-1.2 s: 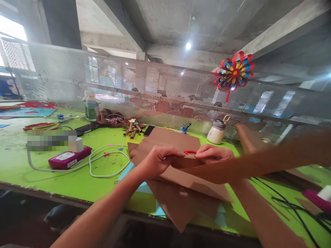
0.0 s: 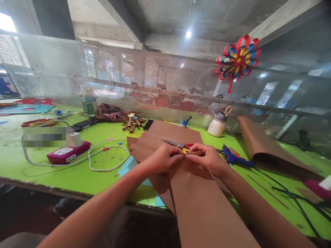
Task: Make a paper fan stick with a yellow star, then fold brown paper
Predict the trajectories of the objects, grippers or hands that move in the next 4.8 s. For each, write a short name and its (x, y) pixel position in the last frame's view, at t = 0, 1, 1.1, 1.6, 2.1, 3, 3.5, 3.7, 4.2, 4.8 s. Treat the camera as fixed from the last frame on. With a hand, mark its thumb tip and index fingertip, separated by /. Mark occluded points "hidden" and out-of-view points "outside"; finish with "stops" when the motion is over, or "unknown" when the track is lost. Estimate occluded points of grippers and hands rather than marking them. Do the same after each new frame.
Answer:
long brown paper strip: (204, 207) (207, 208) (208, 209) (211, 210) (215, 211) (219, 216) (225, 219) (228, 218) (227, 218) (222, 214)
left hand: (183, 158)/(183, 162) (187, 159)/(181, 165) (187, 159)/(181, 165) (188, 159)/(186, 164) (188, 160)/(182, 168) (186, 163)/(188, 165) (186, 162)/(185, 169) (187, 163)/(181, 168) (184, 161)/(184, 168) (185, 161)/(182, 161)
right hand: (188, 159)/(189, 156) (189, 154)/(189, 156) (190, 153)/(189, 155) (189, 153)/(188, 156) (191, 151)/(190, 155) (196, 151)/(196, 155) (197, 149)/(197, 153) (198, 148)/(199, 152) stops

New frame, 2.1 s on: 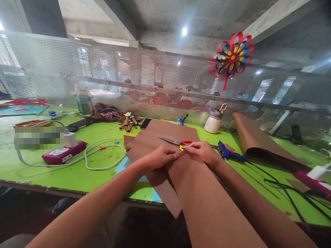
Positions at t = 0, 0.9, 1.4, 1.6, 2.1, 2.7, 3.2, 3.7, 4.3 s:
long brown paper strip: (208, 203) (212, 208) (218, 210) (220, 209) (219, 209) (215, 205) (214, 204) (197, 208) (180, 207)
left hand: (182, 156)/(177, 164) (180, 159)/(183, 162) (181, 158)/(180, 165) (181, 159)/(177, 164) (179, 157)/(179, 164) (180, 157)/(177, 158) (180, 154)/(184, 158) (171, 139)/(178, 148) (174, 153)/(174, 152)
right hand: (186, 148)/(185, 151) (190, 147)/(191, 152) (192, 145)/(192, 150) (192, 144)/(193, 148) (192, 143)/(192, 148) (191, 142)/(192, 148) (191, 152)/(181, 147) (185, 151)/(185, 156) (186, 154)/(182, 152)

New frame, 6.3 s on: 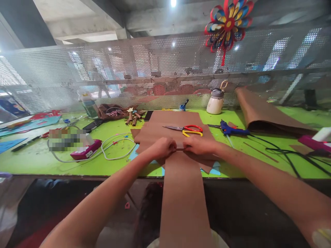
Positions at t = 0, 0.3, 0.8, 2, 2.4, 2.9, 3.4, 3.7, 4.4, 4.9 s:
long brown paper strip: (184, 200) (185, 197) (187, 198) (184, 190) (183, 190) (185, 190) (185, 188) (187, 187) (193, 186) (190, 183)
left hand: (174, 150)/(175, 150) (171, 150)/(172, 151) (169, 152)/(171, 154) (178, 147)/(179, 150) (178, 149)/(178, 152) (178, 148)/(176, 151) (179, 146)/(175, 152) (180, 146)/(176, 152) (176, 143)/(171, 151) (173, 142)/(167, 149)
right hand: (186, 150)/(187, 151) (190, 149)/(190, 151) (193, 150)/(192, 152) (182, 147)/(185, 149) (182, 146)/(187, 152) (183, 148)/(182, 150) (183, 146)/(182, 149) (182, 145)/(184, 149) (185, 140)/(189, 144) (189, 139)/(190, 143)

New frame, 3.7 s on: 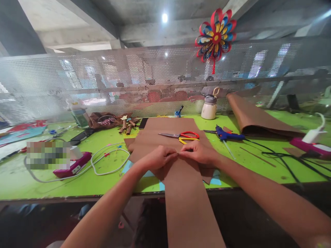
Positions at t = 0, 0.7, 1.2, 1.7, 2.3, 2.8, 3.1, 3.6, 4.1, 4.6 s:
long brown paper strip: (188, 203) (194, 202) (191, 198) (189, 191) (189, 186) (179, 180) (176, 182) stops
left hand: (178, 156)/(174, 162) (174, 153)/(169, 161) (171, 152)/(165, 160) (170, 149)/(167, 154) (175, 152)/(177, 155) (165, 139)/(171, 146) (171, 152)/(173, 155) (170, 158)/(170, 160) (166, 161)/(170, 161) (164, 164)/(168, 163)
right hand: (180, 155)/(182, 159) (183, 149)/(187, 153) (187, 148)/(188, 152) (188, 145)/(178, 139) (185, 149)/(180, 147) (179, 150)/(180, 149) (179, 154)/(176, 154) (180, 158)/(178, 158) (180, 158)/(179, 161) (185, 158)/(182, 161)

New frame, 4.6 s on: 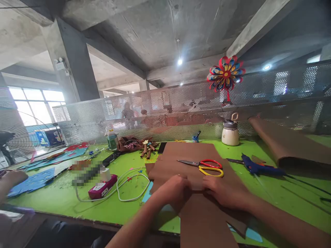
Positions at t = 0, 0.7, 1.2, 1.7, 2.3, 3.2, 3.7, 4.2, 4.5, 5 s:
long brown paper strip: (203, 222) outside outside outside (203, 227) (205, 229) (216, 230) (216, 225) (221, 228) (227, 237)
left hand: (186, 196)/(191, 196) (190, 191)/(190, 193) (181, 195)/(188, 193) (187, 191)/(188, 193) (197, 185)/(192, 193) (196, 190)/(194, 194) (199, 189)/(197, 195) (197, 186)/(192, 194) stops
right hand: (210, 192)/(207, 195) (204, 190)/(205, 194) (214, 192)/(212, 194) (211, 198)/(211, 201) (210, 189)/(207, 189) (205, 187)/(207, 192) (204, 185)/(208, 191) (207, 179)/(211, 185) (209, 175)/(215, 181) (212, 173)/(217, 179)

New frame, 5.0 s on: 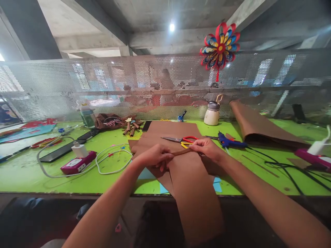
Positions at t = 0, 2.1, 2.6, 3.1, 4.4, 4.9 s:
long brown paper strip: (195, 193) hidden (194, 185) (221, 217) (233, 198) (184, 210)

